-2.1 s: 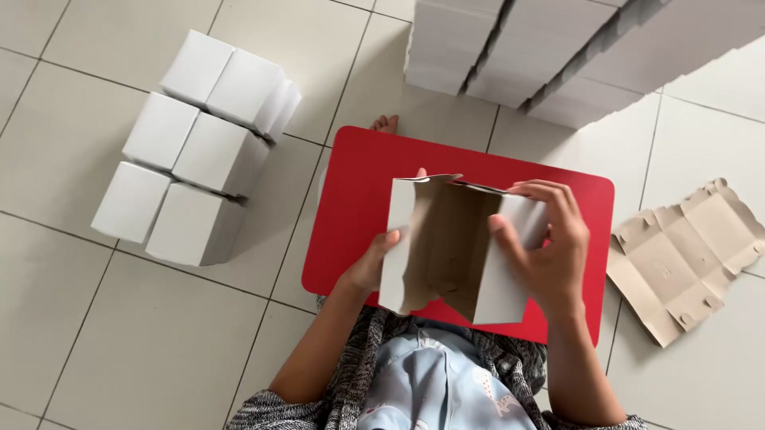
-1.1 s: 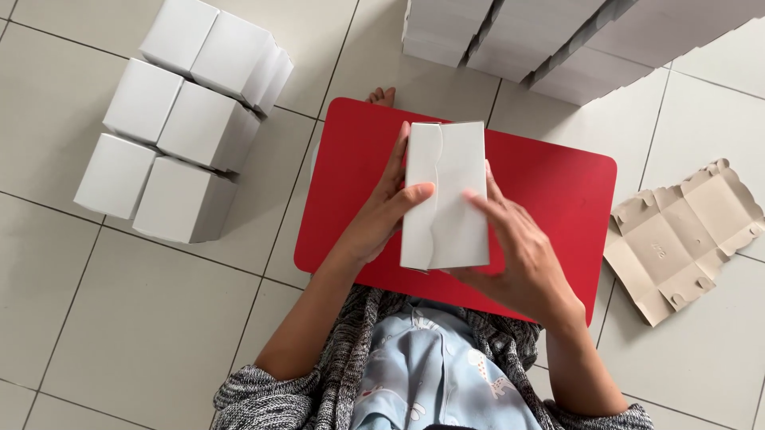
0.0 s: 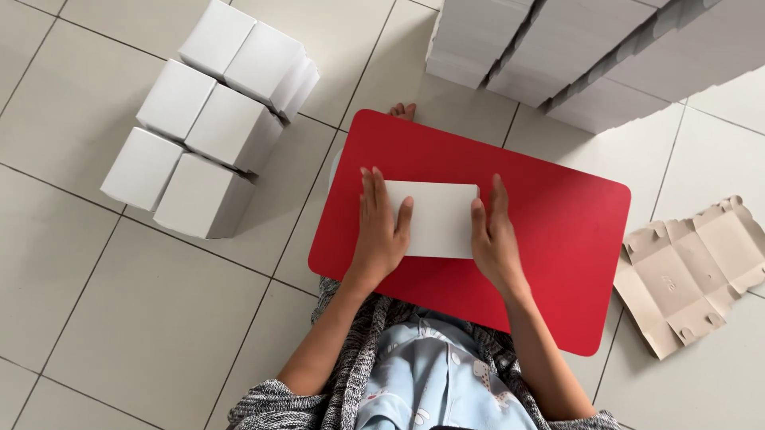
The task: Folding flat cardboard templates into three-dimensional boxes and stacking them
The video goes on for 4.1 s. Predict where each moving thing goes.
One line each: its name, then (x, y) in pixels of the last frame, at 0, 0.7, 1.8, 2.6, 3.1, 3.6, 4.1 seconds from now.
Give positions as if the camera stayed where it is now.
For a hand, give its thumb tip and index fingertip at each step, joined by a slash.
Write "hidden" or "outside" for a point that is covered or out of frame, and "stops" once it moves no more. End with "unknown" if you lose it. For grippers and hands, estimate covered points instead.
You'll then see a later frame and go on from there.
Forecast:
white cardboard box: (430, 220) (476, 231) (478, 237) (476, 238) (407, 215) (181, 222) (78, 220)
left hand: (411, 198)/(377, 168) (445, 206)/(431, 181) (447, 211)/(434, 183) (453, 210)/(417, 173) (367, 211)/(342, 186) (134, 255)/(110, 248) (53, 250)/(24, 260)
right hand: (476, 199)/(495, 177) (523, 219)/(529, 197) (524, 228)/(529, 204) (534, 230)/(560, 201) (441, 207)/(444, 187) (189, 192)/(172, 163) (75, 187)/(48, 167)

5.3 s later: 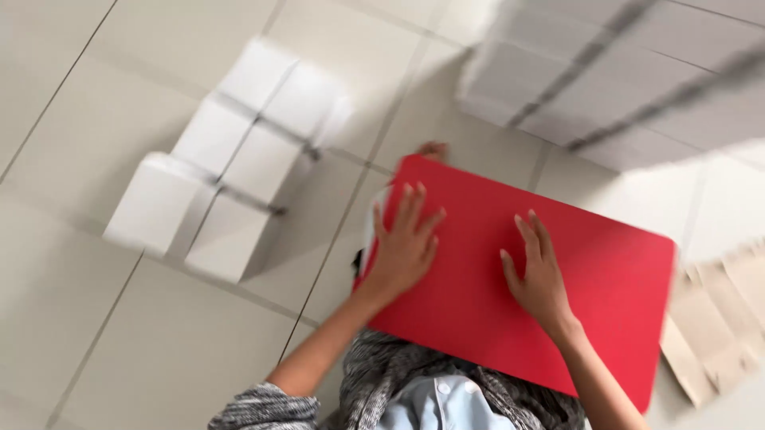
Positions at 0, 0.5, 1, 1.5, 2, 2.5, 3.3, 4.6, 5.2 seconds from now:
brown and white cardboard box template: (721, 322) (721, 322) (721, 322) (752, 334) outside outside (592, 266) (576, 304) (545, 287)
left hand: (432, 237)/(443, 210) (583, 335)/(616, 320) (594, 329)/(616, 321) (550, 343)/(558, 343) (561, 333)/(576, 320) (718, 289)/(722, 293) (488, 304)/(513, 287) (474, 282)/(465, 238) (521, 289)/(519, 247)
right hand: (503, 253)/(518, 217) (636, 315)/(653, 306) (596, 357)/(616, 339) (601, 365)/(605, 352) (743, 403)/(732, 397) outside (527, 333)/(538, 302) (550, 318)/(595, 285) (522, 236)/(529, 209)

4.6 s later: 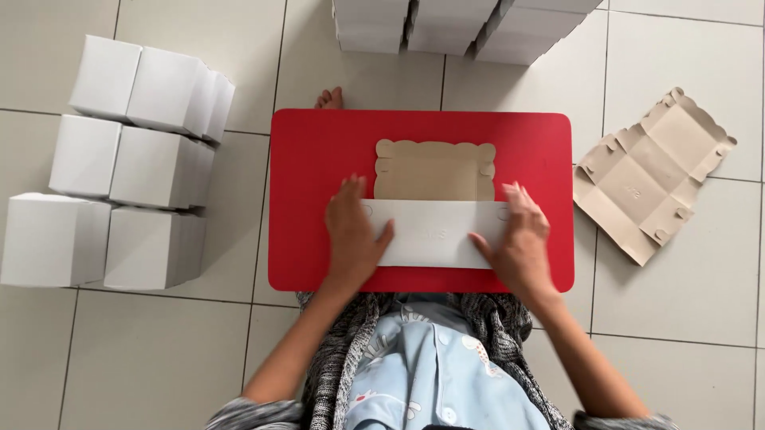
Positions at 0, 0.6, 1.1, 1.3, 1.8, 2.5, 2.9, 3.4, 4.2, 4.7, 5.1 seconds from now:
brown and white cardboard box template: (435, 209) (414, 212) (413, 213) (415, 219) (421, 217) (439, 186) (430, 186) (427, 184) (419, 179) (418, 183) (433, 199)
left hand: (391, 220)/(366, 180) (437, 213)/(426, 173) (411, 199)/(388, 161) (427, 197)/(409, 161) (405, 165)/(412, 160) (499, 216)/(485, 211) (479, 217)/(479, 210) (475, 218)/(480, 206) (476, 219)/(480, 206) (466, 223)/(468, 218) (400, 267)/(399, 279)
right hand: (471, 231)/(501, 186) (424, 161)/(425, 132) (446, 187)/(444, 161) (435, 188)/(434, 162) (471, 186)/(491, 150) (503, 201)/(512, 213) (490, 212)/(497, 218) (483, 212)/(491, 220) (480, 209)/(486, 218) (462, 225)/(481, 228) (524, 160)/(522, 149)

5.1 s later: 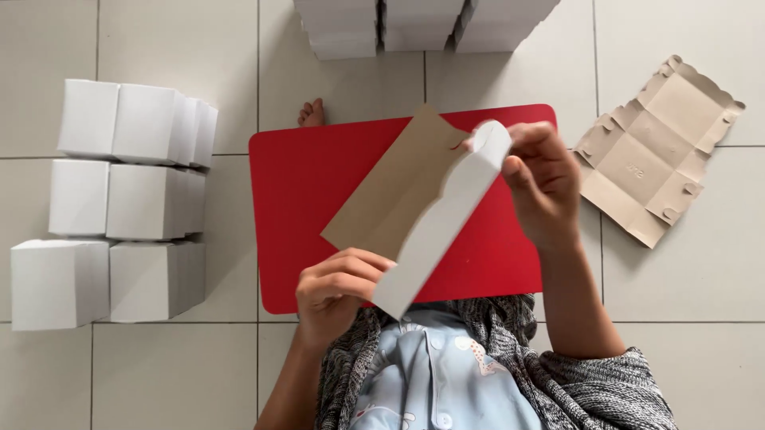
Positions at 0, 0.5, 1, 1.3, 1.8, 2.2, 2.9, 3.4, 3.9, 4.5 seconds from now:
brown and white cardboard box template: (418, 205) (417, 191) (412, 202) (410, 193) (401, 197) (394, 199) (389, 199) (381, 192) (383, 165) (385, 161)
left hand: (386, 282)/(387, 294) (433, 268)/(429, 231) (439, 277)/(421, 230) (432, 269)/(390, 212) (430, 270)/(415, 222) (430, 267)/(415, 218) (441, 270)/(415, 241) (431, 279)/(417, 281) (409, 244)/(397, 215) (407, 219)/(416, 200)
right hand: (508, 161)/(506, 148) (456, 246)/(462, 238) (449, 242)/(455, 238) (448, 240)/(451, 242) (441, 240)/(444, 238) (437, 232)/(439, 234) (419, 249)/(420, 233) (416, 278)/(416, 270) (447, 216)/(446, 202) (501, 122)/(502, 145)

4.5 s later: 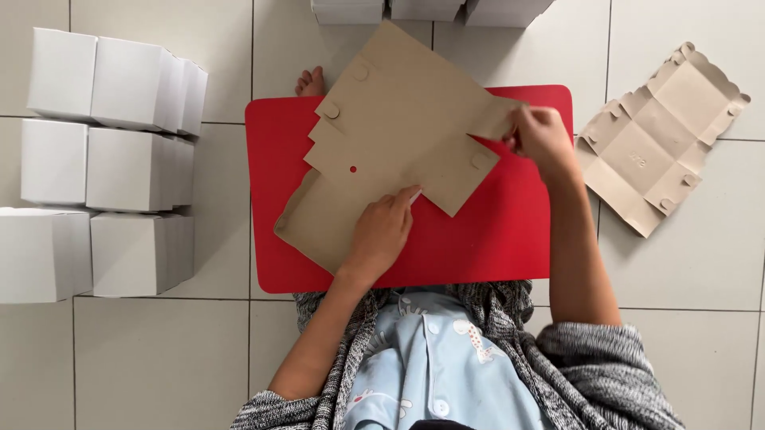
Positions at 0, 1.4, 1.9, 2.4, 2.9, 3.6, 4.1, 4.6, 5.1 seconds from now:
brown and white cardboard box template: (388, 146) (355, 172) (358, 173) (350, 182) (362, 176) (337, 194) (338, 177) (341, 177) (349, 166)
left hand: (409, 208)/(418, 189) (394, 219)/(389, 216) (407, 226)/(408, 218) (413, 245)/(422, 211) (409, 232)/(404, 205) (397, 215)/(395, 208) (399, 214)/(398, 209) (401, 222)/(400, 211) (407, 221)/(402, 207)
right hand: (511, 110)/(510, 135) (439, 229)/(445, 235) (424, 221)/(430, 232) (419, 217)/(426, 211) (423, 214)/(439, 207) (418, 209)/(417, 204) (414, 208)/(416, 206) (412, 214)/(413, 214) (405, 220)/(421, 214)

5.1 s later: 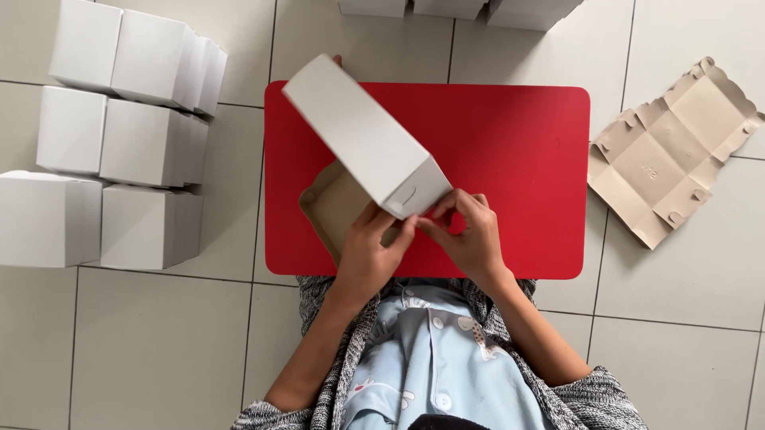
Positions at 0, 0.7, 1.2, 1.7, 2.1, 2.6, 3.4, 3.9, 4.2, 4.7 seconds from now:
brown and white cardboard box template: (365, 161) (438, 222) (452, 209) (437, 210) (440, 204) (430, 214) (422, 215) stops
left hand: (420, 221)/(416, 207) (420, 263)/(453, 221) (484, 267)/(471, 261) (422, 195)/(454, 192) (431, 198)/(438, 199) (442, 216)/(438, 209) (445, 216)/(441, 205) (447, 218)/(437, 202) (429, 222)/(415, 202) (436, 236)/(440, 222)
right hand: (417, 219)/(433, 214) (552, 242)/(501, 165) (524, 217)/(521, 170) (498, 214)/(494, 179) (504, 205)/(494, 173) (444, 224)/(463, 203) (450, 209)/(451, 208) (451, 205)/(449, 207) (451, 209)/(450, 211) (442, 208)/(444, 206)

